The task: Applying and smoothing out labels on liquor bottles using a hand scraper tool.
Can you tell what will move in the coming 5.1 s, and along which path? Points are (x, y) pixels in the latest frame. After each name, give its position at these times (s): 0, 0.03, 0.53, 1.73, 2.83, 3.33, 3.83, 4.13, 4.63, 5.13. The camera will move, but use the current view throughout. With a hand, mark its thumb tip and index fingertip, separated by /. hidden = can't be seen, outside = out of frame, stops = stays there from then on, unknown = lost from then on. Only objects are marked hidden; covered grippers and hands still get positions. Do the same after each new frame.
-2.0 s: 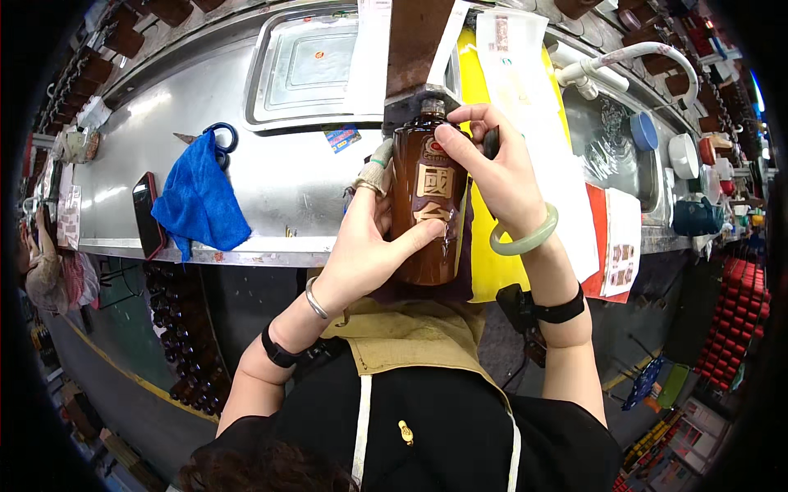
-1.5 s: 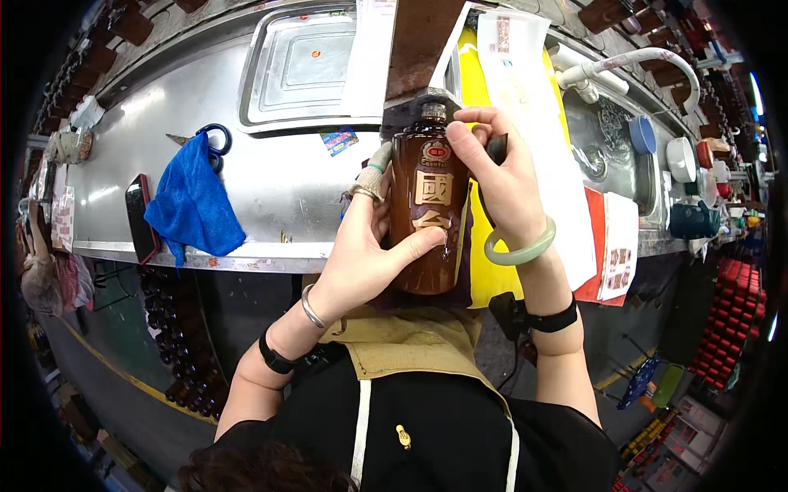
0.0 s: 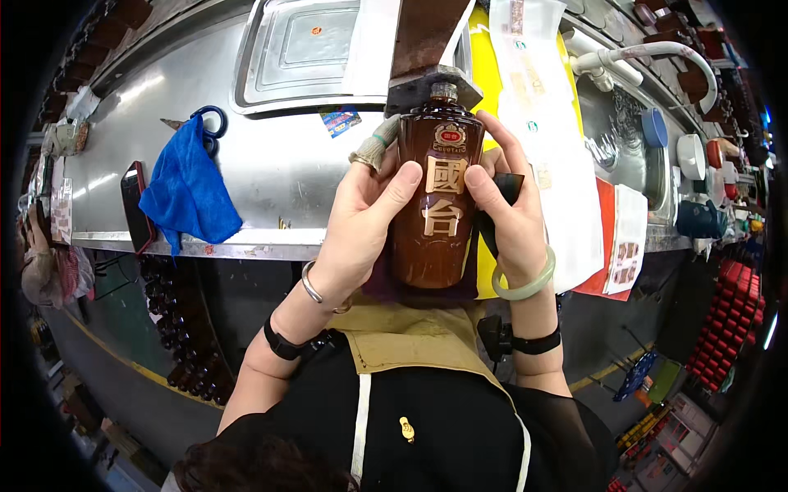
dark green hand scraper: (506, 191) (506, 191) (504, 191) (504, 191) (502, 191) (511, 163) (508, 159) (528, 115) (466, 93) (476, 110)
left hand: (412, 162)/(404, 126) (416, 166)/(404, 126) (430, 175)/(404, 126) (427, 173)/(404, 127) (427, 177)/(402, 131) (429, 175)/(403, 129) (430, 175)/(403, 128) (447, 188)/(406, 128) (448, 189)/(404, 130) (433, 187)/(396, 133)
right hand: (458, 175)/(477, 119) (456, 176)/(477, 119) (453, 179)/(477, 120) (456, 178)/(476, 122) (453, 175)/(475, 125) (459, 143)/(474, 120) (462, 136)/(472, 121) (528, 126)/(530, 88) (481, 114)/(461, 80) (490, 128)/(484, 100)

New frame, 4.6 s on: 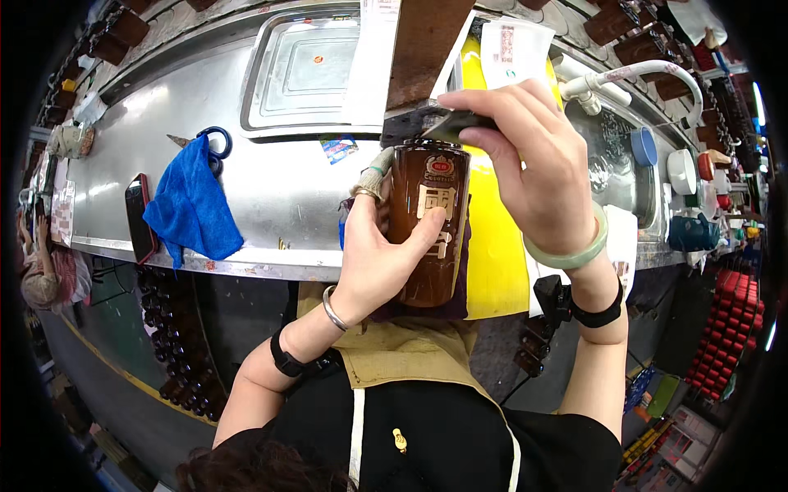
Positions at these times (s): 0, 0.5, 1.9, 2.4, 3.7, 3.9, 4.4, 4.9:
dark green hand scraper: (456, 125) (465, 141) (461, 207) (494, 199) (489, 200) (487, 204) (485, 234) (487, 231)
left hand: (440, 214)/(400, 158) (426, 212)/(393, 160) (429, 289)/(408, 182) (422, 296)/(402, 186) (422, 192)/(394, 137) (421, 192)/(394, 137) (423, 242)/(388, 172) (419, 237)/(390, 169)
right hand: (470, 144)/(451, 113) (478, 157)/(472, 131) (475, 184)/(481, 165) (495, 184)/(502, 165) (449, 186)/(463, 154) (442, 192)/(463, 153) (438, 241)/(461, 181) (442, 234)/(461, 182)

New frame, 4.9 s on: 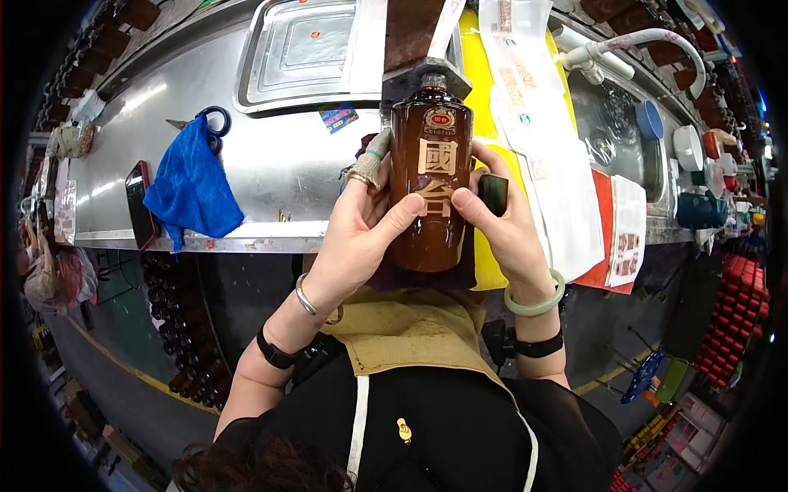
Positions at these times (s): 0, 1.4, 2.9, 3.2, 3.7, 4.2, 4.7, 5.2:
dark green hand scraper: (492, 194) (494, 191) (495, 195) (498, 195) (502, 125) (464, 86) (437, 175) (479, 165)
left hand: (421, 199)/(389, 134) (411, 192)/(394, 144) (416, 194)/(396, 145) (401, 185)/(393, 143) (378, 172)/(389, 144) (350, 159)/(376, 136) (340, 157)/(366, 133) (445, 276)/(423, 177)
right hand: (445, 197)/(463, 146) (446, 195)/(461, 147) (453, 193)/(458, 155) (453, 199)/(460, 157) (511, 144)/(509, 108) (476, 132)/(455, 115) (466, 201)/(439, 196) (485, 148)/(502, 130)

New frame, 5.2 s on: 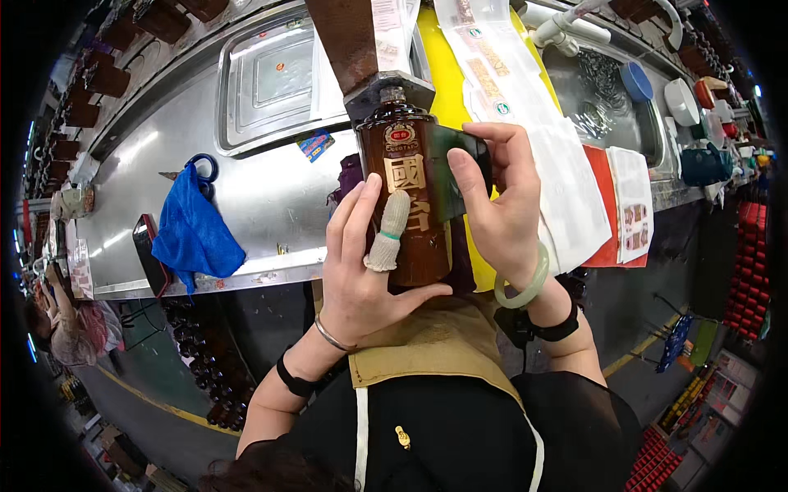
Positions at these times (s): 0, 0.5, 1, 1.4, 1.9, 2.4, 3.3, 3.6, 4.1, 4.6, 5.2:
dark green hand scraper: (456, 170) (473, 169) (460, 163) (394, 271) (409, 207) (529, 91) (600, 95) (625, 133) (533, 242) (501, 226) (492, 228)
gold label strip with green round emblem: (502, 108) (502, 108) (502, 108) (502, 108) (502, 108) (500, 115) (542, 90) (514, 141) (435, 241) (428, 231) (427, 232)
left hand: (443, 284)/(399, 194) (438, 280)/(435, 203) (412, 250)/(405, 196) (426, 248)/(382, 189) (422, 256)/(360, 181) (408, 253)/(386, 186) (396, 274)/(338, 154) (372, 210)/(465, 100) (372, 259)/(379, 228) (370, 239)/(373, 210) (381, 247)/(370, 219)
right hand: (458, 151)/(473, 129) (476, 156)/(489, 143) (468, 152)/(458, 118) (431, 264)/(399, 252) (447, 204)/(428, 184) (532, 97)/(513, 82) (565, 88)/(564, 95) (544, 139)/(539, 133) (480, 250)/(499, 247) (455, 232)/(465, 228) (450, 232)/(457, 233)

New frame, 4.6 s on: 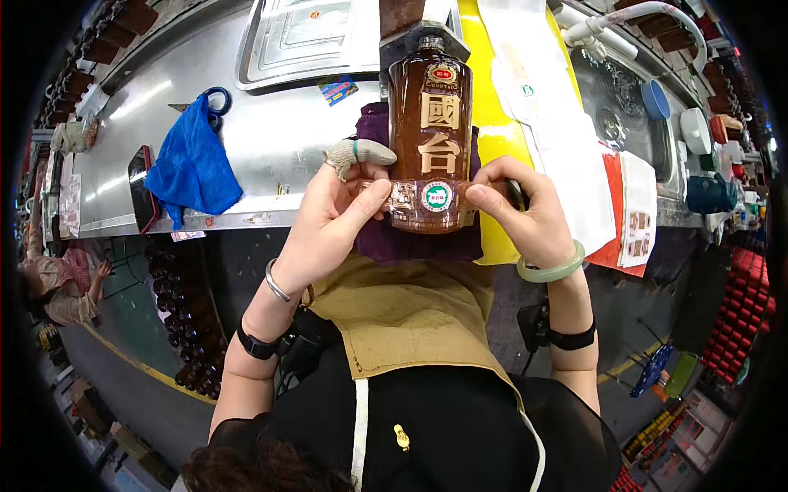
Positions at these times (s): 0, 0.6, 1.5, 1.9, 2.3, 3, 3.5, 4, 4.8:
dark green hand scraper: (515, 196) (506, 197) (504, 196) (502, 196) (503, 195) (504, 195) (503, 195) (503, 195) (476, 212)
left hand: (381, 185)/(388, 157) (390, 196)/(383, 168) (388, 195)/(380, 168) (390, 195)/(380, 166) stops
right hand: (468, 194)/(478, 193) (463, 194)/(469, 197) (459, 192)/(465, 194) (457, 192)/(465, 194) (460, 194)/(466, 195) (458, 192)/(465, 192) (458, 193)/(465, 194) (457, 192)/(465, 197) (486, 202)/(490, 166)

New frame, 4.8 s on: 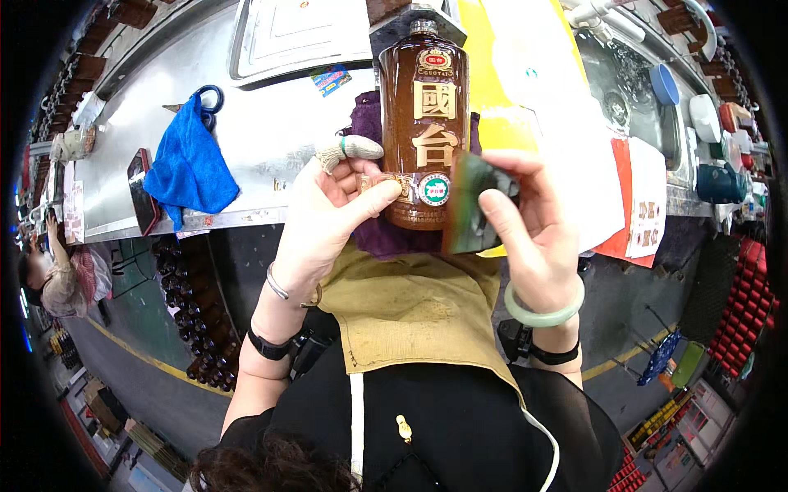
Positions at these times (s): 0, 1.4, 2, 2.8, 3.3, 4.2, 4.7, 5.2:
dark green hand scraper: (478, 204) (500, 210) (499, 188) (496, 192) (493, 194) (496, 228) (457, 200) (507, 193)
gold label strip with green round emblem: (433, 189) (415, 182) (424, 185) (422, 188) (419, 189) (434, 190) (407, 189) (411, 186)
left hand: (393, 188)/(375, 152) (433, 242)/(430, 182) (401, 212)/(391, 167) (382, 213)/(387, 174) (387, 213)/(388, 172) (424, 222)/(424, 179) (407, 206)/(379, 138) (432, 229)/(394, 140)
right hand: (488, 193)/(493, 155) (441, 232)/(470, 136) (451, 184)/(471, 137) (441, 186)/(463, 136) (434, 192)/(462, 136) (495, 166)/(477, 139) (480, 178)/(485, 153) (518, 175)/(519, 159)

